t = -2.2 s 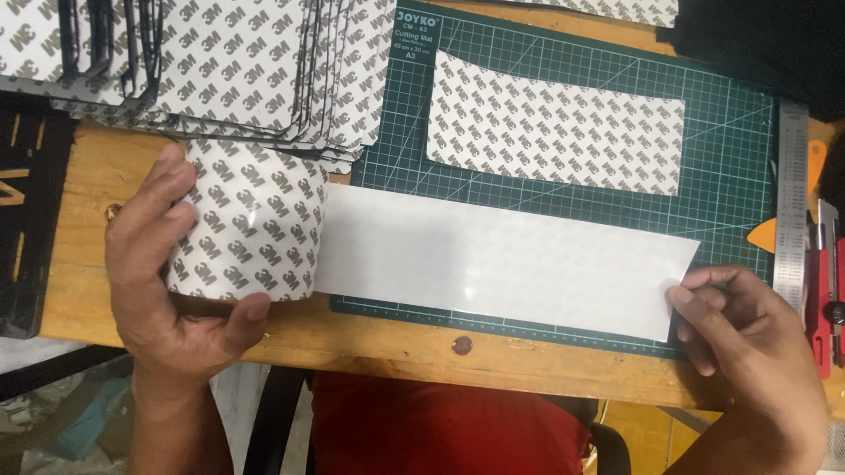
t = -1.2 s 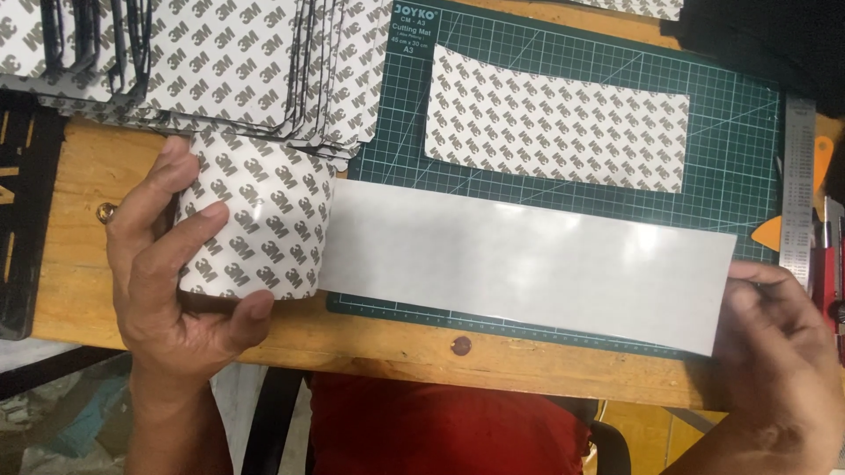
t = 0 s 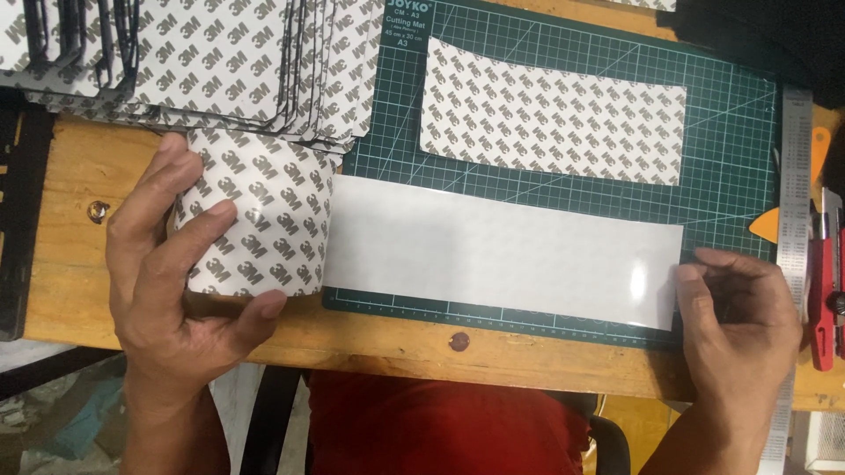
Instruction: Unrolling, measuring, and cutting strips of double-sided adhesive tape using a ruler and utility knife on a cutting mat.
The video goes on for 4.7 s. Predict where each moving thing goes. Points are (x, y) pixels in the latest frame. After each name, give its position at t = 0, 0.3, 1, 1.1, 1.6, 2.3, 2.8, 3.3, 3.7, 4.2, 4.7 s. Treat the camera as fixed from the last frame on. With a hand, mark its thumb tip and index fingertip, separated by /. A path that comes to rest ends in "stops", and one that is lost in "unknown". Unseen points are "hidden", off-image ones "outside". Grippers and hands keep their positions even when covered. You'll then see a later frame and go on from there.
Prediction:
roll of 3M double-sided tape with unrolled end: (257, 214) (258, 215) (258, 212) (259, 213) (263, 214) (272, 220) stops
left hand: (279, 293)/(229, 210) (280, 297)/(236, 212) (296, 302)/(230, 212) (298, 301)/(230, 213) (307, 298)/(248, 213) (313, 304)/(264, 216) (304, 297)/(269, 219) (306, 299)/(267, 218) stops

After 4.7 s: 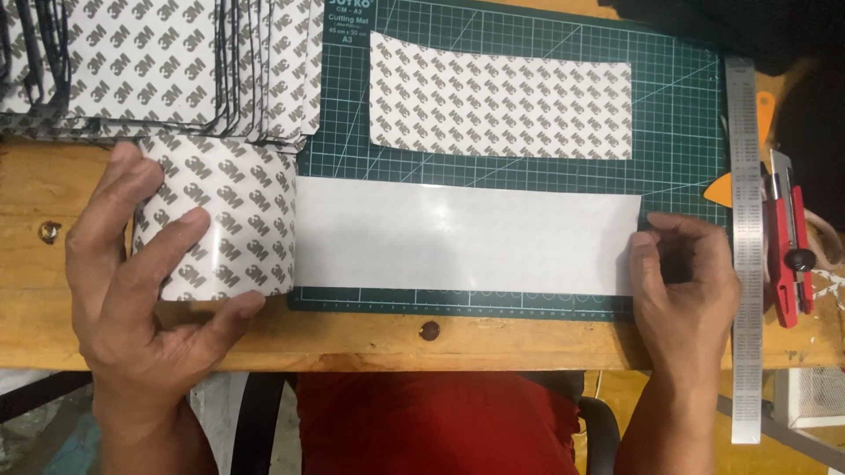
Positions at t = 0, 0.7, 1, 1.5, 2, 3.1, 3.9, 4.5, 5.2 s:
left hand: (258, 295)/(201, 216) (253, 297)/(199, 214) (250, 297)/(199, 215) (251, 300)/(197, 214) (256, 298)/(204, 215) (256, 299)/(194, 211) (244, 304)/(180, 207) (240, 303)/(160, 207) (252, 305)/(165, 208)
right hand: (644, 239)/(656, 221) (648, 237)/(659, 221) (653, 238)/(661, 220) (661, 239)/(665, 218) (680, 241)/(682, 221) (665, 250)/(671, 235) (680, 240)/(678, 230) (676, 240)/(675, 235) (668, 242)/(669, 232)

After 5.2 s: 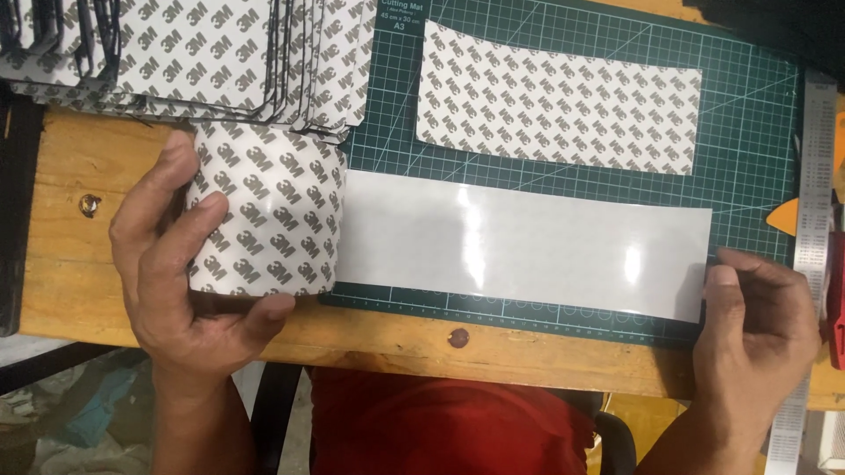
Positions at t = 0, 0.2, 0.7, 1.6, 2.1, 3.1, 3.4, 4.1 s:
left hand: (291, 305)/(214, 201) (295, 304)/(217, 201) (295, 305)/(220, 199) (287, 308)/(223, 199) (288, 305)/(223, 200) (293, 308)/(226, 201) (292, 310)/(223, 199) (298, 307)/(232, 198)

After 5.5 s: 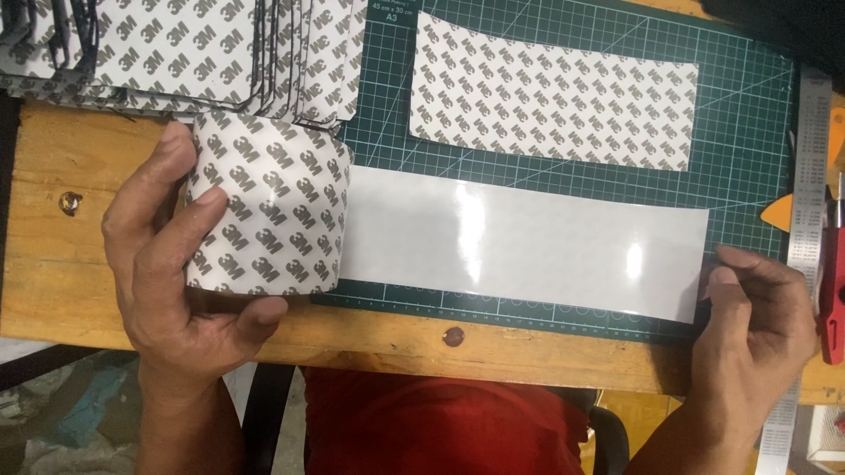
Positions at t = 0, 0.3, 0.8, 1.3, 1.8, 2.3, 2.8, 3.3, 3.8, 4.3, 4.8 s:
curved sheet with 3M-patterned backing: (553, 99) (553, 99) (553, 99) (553, 99) (553, 99) (553, 99) (553, 99) (644, 117) (642, 87) (624, 79) (620, 70)
left hand: (281, 311)/(212, 197) (281, 314)/(211, 198) (282, 317)/(217, 200) (258, 334)/(171, 205) (544, 371)/(534, 260) (571, 147)/(482, 36) (543, 119)/(420, 23) (601, 108)/(545, 37) (599, 117)/(581, 71) (618, 148)/(599, 137) (609, 137)/(583, 125)
right hand: (726, 279)/(725, 258) (737, 273)/(732, 255) (758, 265)/(749, 255) (795, 268)/(794, 253) outside outside/(841, 66) outside/(843, 63) (694, 192)/(724, 114) (641, 150)/(637, 99) (645, 149)/(613, 130) (631, 153)/(602, 127)

